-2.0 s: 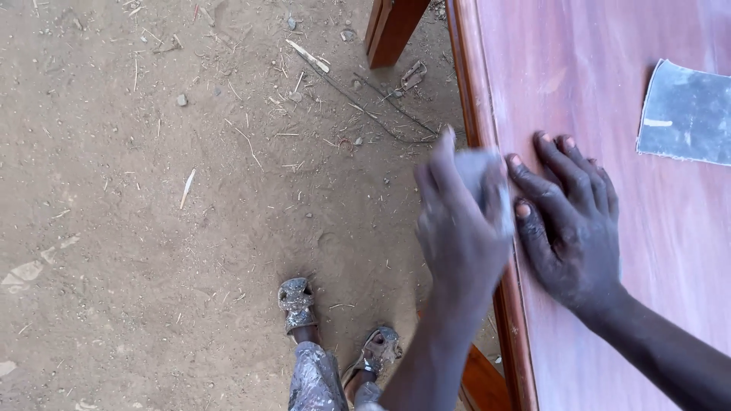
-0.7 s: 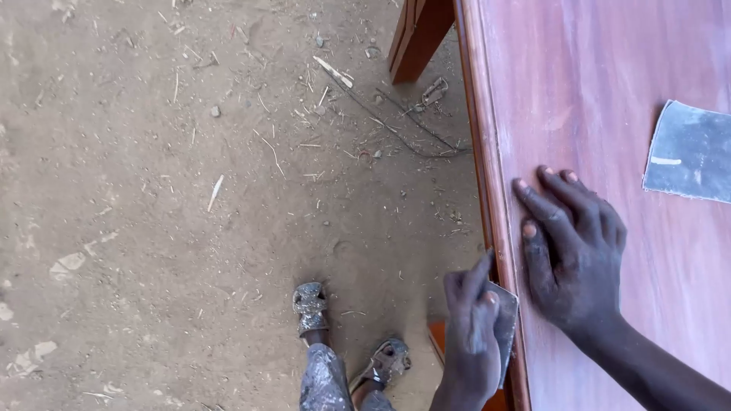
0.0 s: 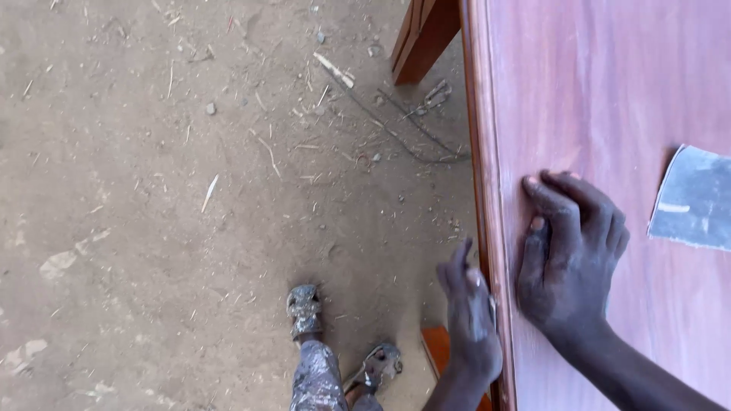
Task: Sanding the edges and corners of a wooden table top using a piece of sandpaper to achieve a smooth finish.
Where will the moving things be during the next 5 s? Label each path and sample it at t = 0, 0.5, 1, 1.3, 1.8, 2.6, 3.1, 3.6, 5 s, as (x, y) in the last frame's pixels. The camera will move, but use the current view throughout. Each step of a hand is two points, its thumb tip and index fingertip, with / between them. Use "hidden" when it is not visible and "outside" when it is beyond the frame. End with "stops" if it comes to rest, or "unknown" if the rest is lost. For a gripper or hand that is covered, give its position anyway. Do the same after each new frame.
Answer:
folded gray sandpaper piece: (489, 314) (484, 310) (463, 229) (464, 306) (474, 301) (475, 283) (473, 282) (475, 143) (480, 24)
left hand: (471, 251)/(466, 220) (460, 252)/(465, 220) (454, 206)/(449, 176) (462, 281)/(454, 238) (484, 274)/(480, 260) (482, 248)/(487, 231) (483, 239)/(479, 220) (452, 117)/(448, 93) outside/(445, 4)
right hand: (541, 217)/(532, 182) (533, 217)/(528, 186) (527, 224)/(527, 190) (525, 234)/(526, 200) (526, 236)/(525, 200) (511, 232)/(523, 195) (512, 227)/(523, 194) (521, 222)/(529, 188) (514, 23)/outside

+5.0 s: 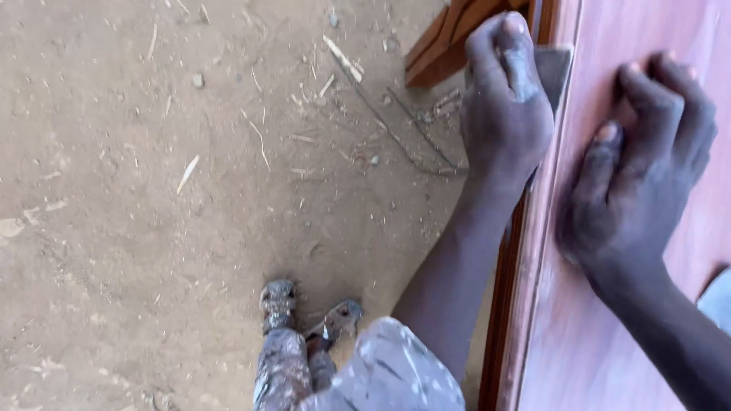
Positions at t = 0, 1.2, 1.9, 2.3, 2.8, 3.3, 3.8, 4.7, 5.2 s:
folded gray sandpaper piece: (548, 86) (515, 165) (476, 230) (487, 235) (485, 222) (490, 188) (487, 201) (473, 340) (493, 353)
left hand: (503, 48)/(507, 45) (486, 140)/(493, 139) (501, 221)/(480, 195) (512, 207)/(497, 204) (524, 199)/(507, 186) (530, 180)/(501, 154) (524, 177)/(498, 161) (502, 345)/(486, 340) (511, 364)/(474, 288)
right hand: (609, 120)/(627, 71) (633, 83)/(626, 63) (630, 103)/(626, 73) (630, 95)/(628, 68) (626, 98)/(628, 71) (625, 94)/(630, 68) (625, 89)/(629, 67) (630, 87)/(629, 75) unknown

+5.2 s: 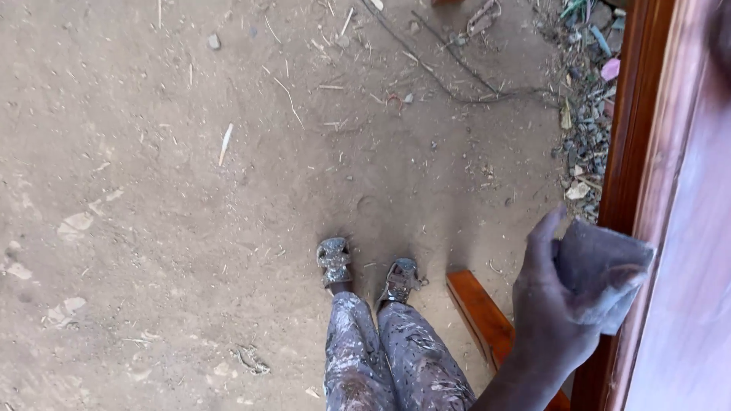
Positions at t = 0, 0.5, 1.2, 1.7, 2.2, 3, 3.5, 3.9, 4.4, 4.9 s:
folded gray sandpaper piece: (602, 274) (591, 282) (637, 410) outside outside (613, 350) (597, 342) outside outside outside
left hand: (634, 281)/(564, 211) (589, 242)/(565, 213) (629, 365)/(596, 298) (596, 381)/(584, 338) (610, 380)/(602, 340) (619, 351)/(577, 288) (611, 357)/(574, 290) outside/(554, 374) outside outside/(573, 410)

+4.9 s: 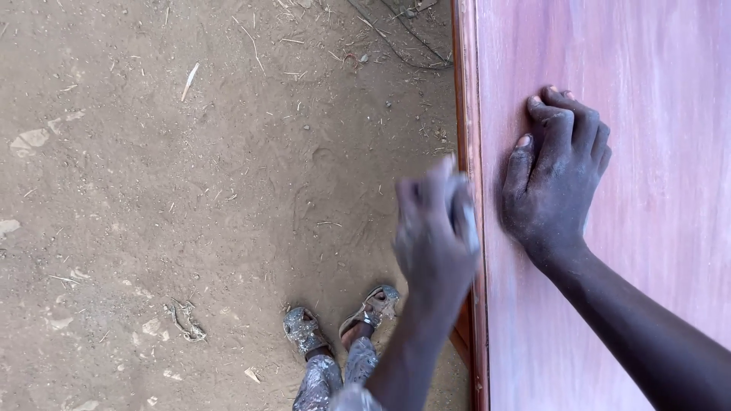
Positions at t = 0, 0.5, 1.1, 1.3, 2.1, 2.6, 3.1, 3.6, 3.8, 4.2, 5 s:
folded gray sandpaper piece: (461, 215) (475, 166) (469, 48) (481, 219) (457, 55) (471, 158) (482, 351) outside (481, 255) (486, 382) outside
left hand: (463, 187)/(448, 162) (482, 137)/(451, 110) (476, 42)/(453, 22) (490, 194)/(464, 173) (471, 53)/(443, 30) (474, 144)/(447, 122) (486, 326)/(468, 309) (496, 410)/(473, 385) (487, 255)/(468, 244) (486, 360)/(471, 341) outside/(472, 401)
right hand: (527, 141)/(530, 110) (530, 136)/(530, 104) (529, 135)/(531, 104) (533, 134)/(535, 101) (527, 133)/(528, 101) (525, 134)/(531, 104) (528, 134)/(538, 115) (535, 389)/(535, 342) (527, 392)/(533, 339) (524, 388)/(518, 340) (529, 395)/(523, 349)

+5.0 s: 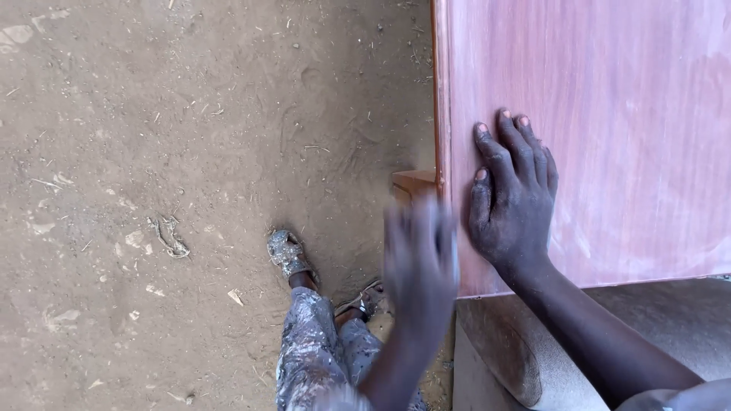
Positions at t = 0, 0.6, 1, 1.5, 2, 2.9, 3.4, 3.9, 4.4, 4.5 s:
folded gray sandpaper piece: (443, 242) (432, 310) (422, 305) (442, 240) (440, 220) (448, 293) (441, 247) (437, 178) (441, 114) (429, 111)
left hand: (447, 215)/(427, 192) (434, 284)/(423, 251) (436, 281)/(416, 255) (440, 222)/(426, 188) (427, 190)/(420, 159) (432, 238)/(429, 210) (426, 204)/(427, 178) (417, 155)/(413, 123) (423, 86)/(420, 81) (423, 84)/(406, 58)
right hand: (482, 170)/(479, 128) (468, 223)/(477, 178) (466, 226)/(476, 183) (465, 226)/(477, 183) (462, 226)/(477, 183) (475, 221)/(481, 183) stops

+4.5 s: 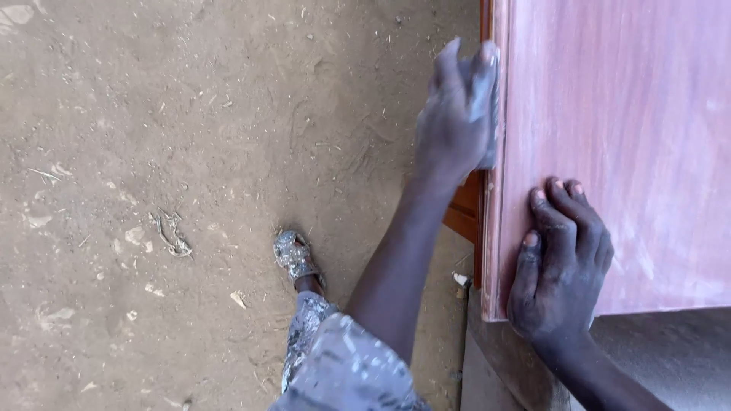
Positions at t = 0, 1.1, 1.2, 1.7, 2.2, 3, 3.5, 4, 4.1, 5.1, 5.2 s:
folded gray sandpaper piece: (481, 108) (476, 237) (479, 186) (480, 235) (487, 179) (488, 83) outside outside (500, 12) (486, 129) (492, 119)
left hand: (481, 77)/(455, 47) (490, 191)/(477, 197) (490, 166)/(475, 168) (491, 192)/(480, 192) (487, 162)/(476, 135) (484, 61)/(472, 22) outside outside outside (491, 92)/(464, 101) (492, 73)/(463, 73)
right hand: (537, 238)/(538, 196) (536, 65)/(554, 27) (536, 66)/(554, 29) (533, 57)/(550, 20) (535, 61)/(552, 26) (546, 41)/(553, 24) (550, 48)/(553, 25) (554, 46)/(551, 28) (553, 46)/(550, 28) outside outside

